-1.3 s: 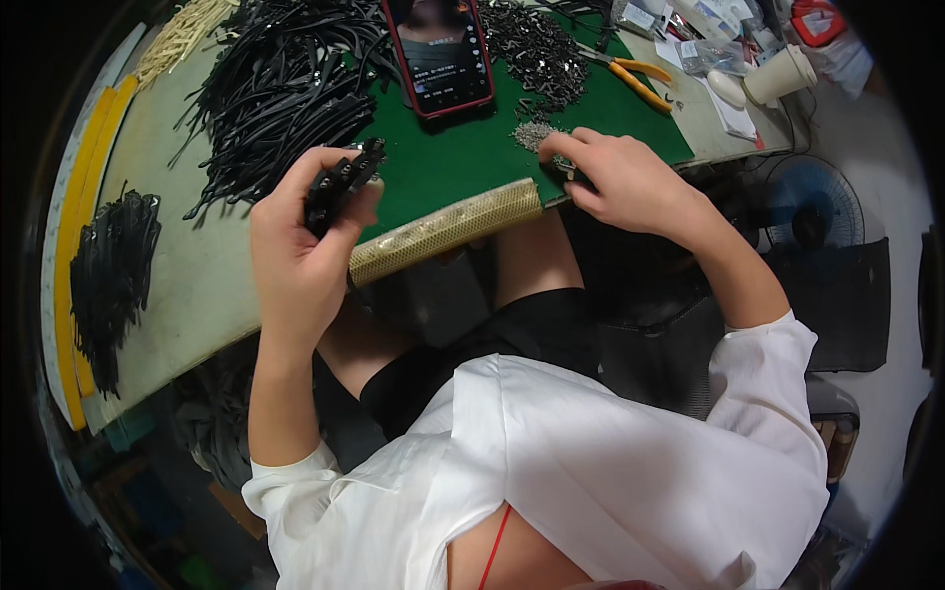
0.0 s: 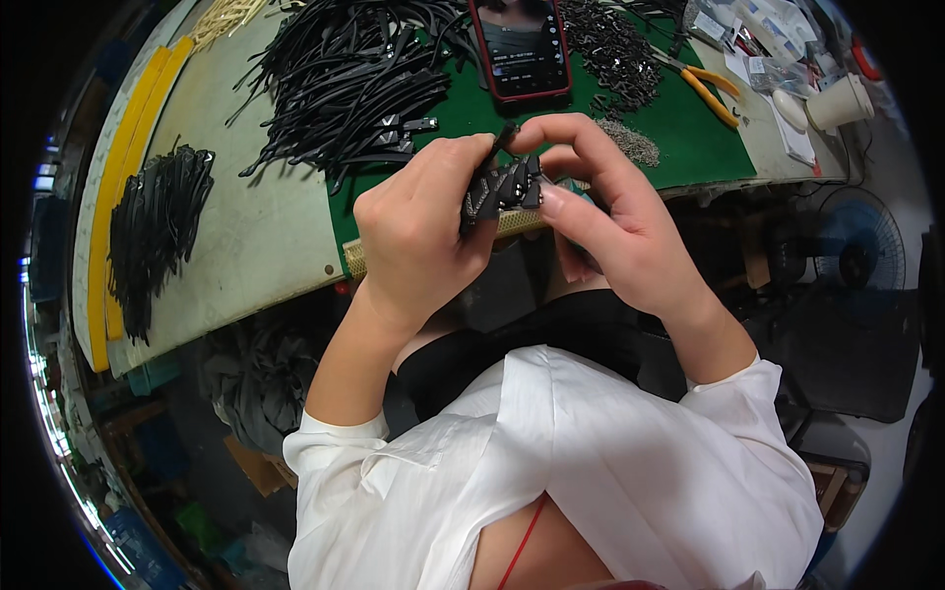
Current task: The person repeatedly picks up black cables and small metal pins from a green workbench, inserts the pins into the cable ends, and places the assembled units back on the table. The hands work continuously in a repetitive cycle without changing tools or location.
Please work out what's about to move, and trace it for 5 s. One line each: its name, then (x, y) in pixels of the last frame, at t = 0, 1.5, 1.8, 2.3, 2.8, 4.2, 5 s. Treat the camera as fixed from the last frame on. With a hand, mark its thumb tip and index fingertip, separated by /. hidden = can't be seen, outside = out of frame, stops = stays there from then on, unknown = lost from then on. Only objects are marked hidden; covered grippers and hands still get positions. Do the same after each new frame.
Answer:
bundle of black cable-like strips: (499, 186) (372, 39) (331, 21) (372, 73) (434, 145) (425, 94) (297, 42)
small green-handled screwdriver: (569, 195) (646, 180) (624, 178) (625, 177) (616, 170) (552, 189) (651, 177)
left hand: (473, 192)/(489, 140) (381, 51)/(368, 36) (346, 52)/(361, 40) (410, 87)/(416, 71) (459, 155)/(458, 104) (409, 121)/(412, 87) (338, 40)/(331, 34)
right hand: (544, 189)/(521, 155) (649, 193)/(635, 168) (628, 188)/(615, 164) (625, 182)/(616, 158) (623, 177)/(608, 151) (527, 209)/(545, 131) (650, 193)/(639, 166)

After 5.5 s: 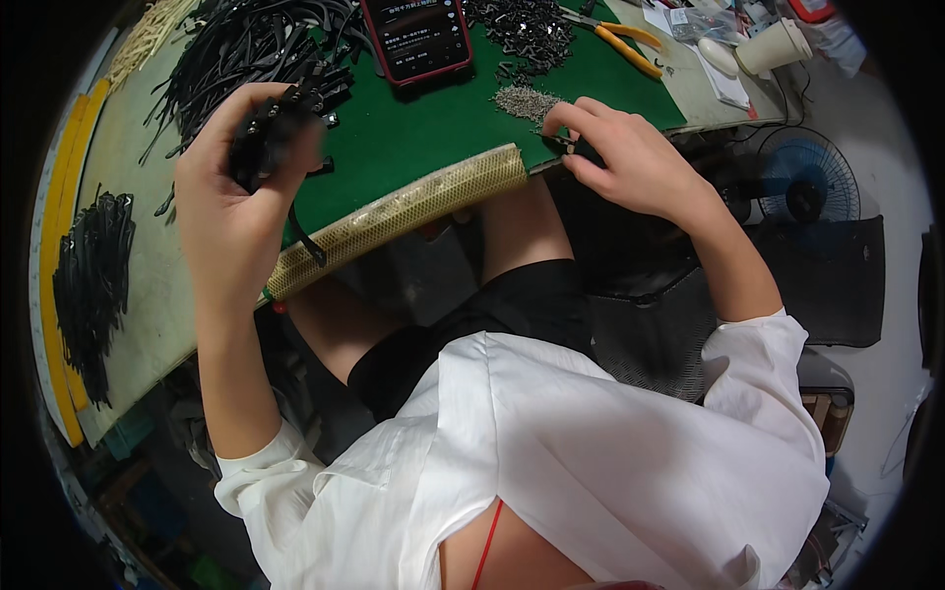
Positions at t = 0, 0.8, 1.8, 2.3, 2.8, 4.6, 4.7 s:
bundle of black cable-like strips: (272, 136) (326, 161) (405, 202) (344, 111) (304, 67) (331, 150) (344, 156)
small green-handled screwdriver: (573, 147) (551, 135) (476, 217) (459, 171) (592, 128) (535, 131) (527, 135)
left hand: (315, 128)/(302, 102) (357, 162)/(345, 127) (379, 203)/(382, 140) (321, 141)/(324, 97) (304, 86)/(290, 70) (372, 140)/(346, 96) (375, 145)/(352, 99)
right hand: (572, 158)/(557, 132) (551, 144)/(529, 118) (458, 181)/(423, 140) (435, 196)/(445, 112) (567, 139)/(572, 94) (518, 144)/(489, 108) (510, 150)/(479, 112)

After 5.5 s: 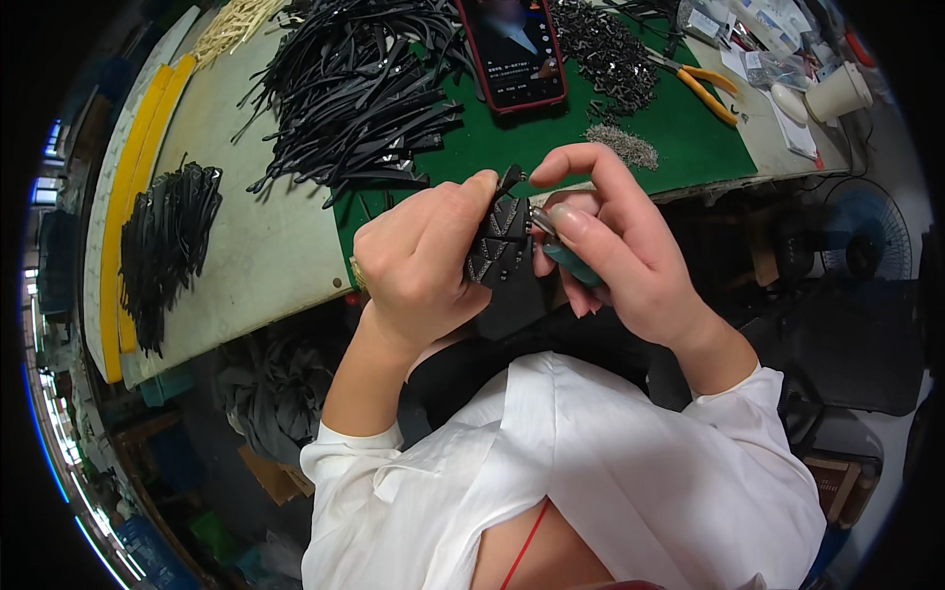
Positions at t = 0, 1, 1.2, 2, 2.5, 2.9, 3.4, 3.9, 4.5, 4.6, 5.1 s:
bundle of black cable-like strips: (501, 232) (388, 171) (385, 135) (380, 141) (411, 172) (405, 154) (478, 217) (474, 232) (482, 202) (440, 178) (362, 136)
small green-handled screwdriver: (563, 251) (636, 60) (672, 141) (650, 186) (639, 185) (631, 184) (597, 194) (559, 229) (529, 214) (532, 209) (635, 194)
left hand: (491, 222)/(491, 172) (386, 172)/(375, 145) (397, 140)/(378, 119) (434, 144)/(422, 90) (455, 165)/(447, 140) (445, 146)/(429, 114) (475, 200)/(474, 159) (470, 209)/(476, 169) (457, 209)/(457, 162) (426, 192)/(422, 146) (354, 152)/(359, 127)
right hand: (556, 217)/(535, 184) (612, 75)/(605, 32) (664, 116)/(637, 96) (647, 199)/(633, 169) (637, 194)/(624, 168) (633, 194)/(616, 168) (586, 218)/(554, 173) (547, 235)/(507, 183) (510, 231)/(515, 151) (512, 236)/(522, 153) (609, 202)/(622, 146)

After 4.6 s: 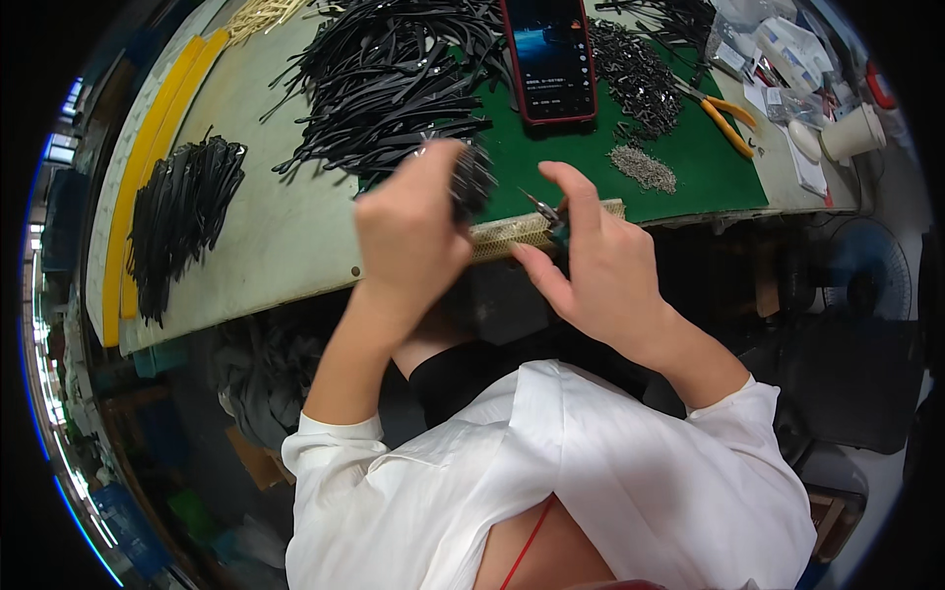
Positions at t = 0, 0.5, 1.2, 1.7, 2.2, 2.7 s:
bundle of black cable-like strips: (470, 180) (392, 131) (370, 96) (441, 134) (446, 145) (454, 150)
small green-handled screwdriver: (555, 220) (652, 215) (671, 212) stops
left hand: (454, 192)/(457, 147) (382, 146)/(391, 122) (422, 108)/(419, 63) (483, 154)/(480, 117) (486, 168)/(484, 124) (492, 166)/(488, 117)
right hand: (533, 244)/(551, 165) (626, 221)/(644, 168) (669, 224)/(661, 196) (665, 219)/(655, 194) stops

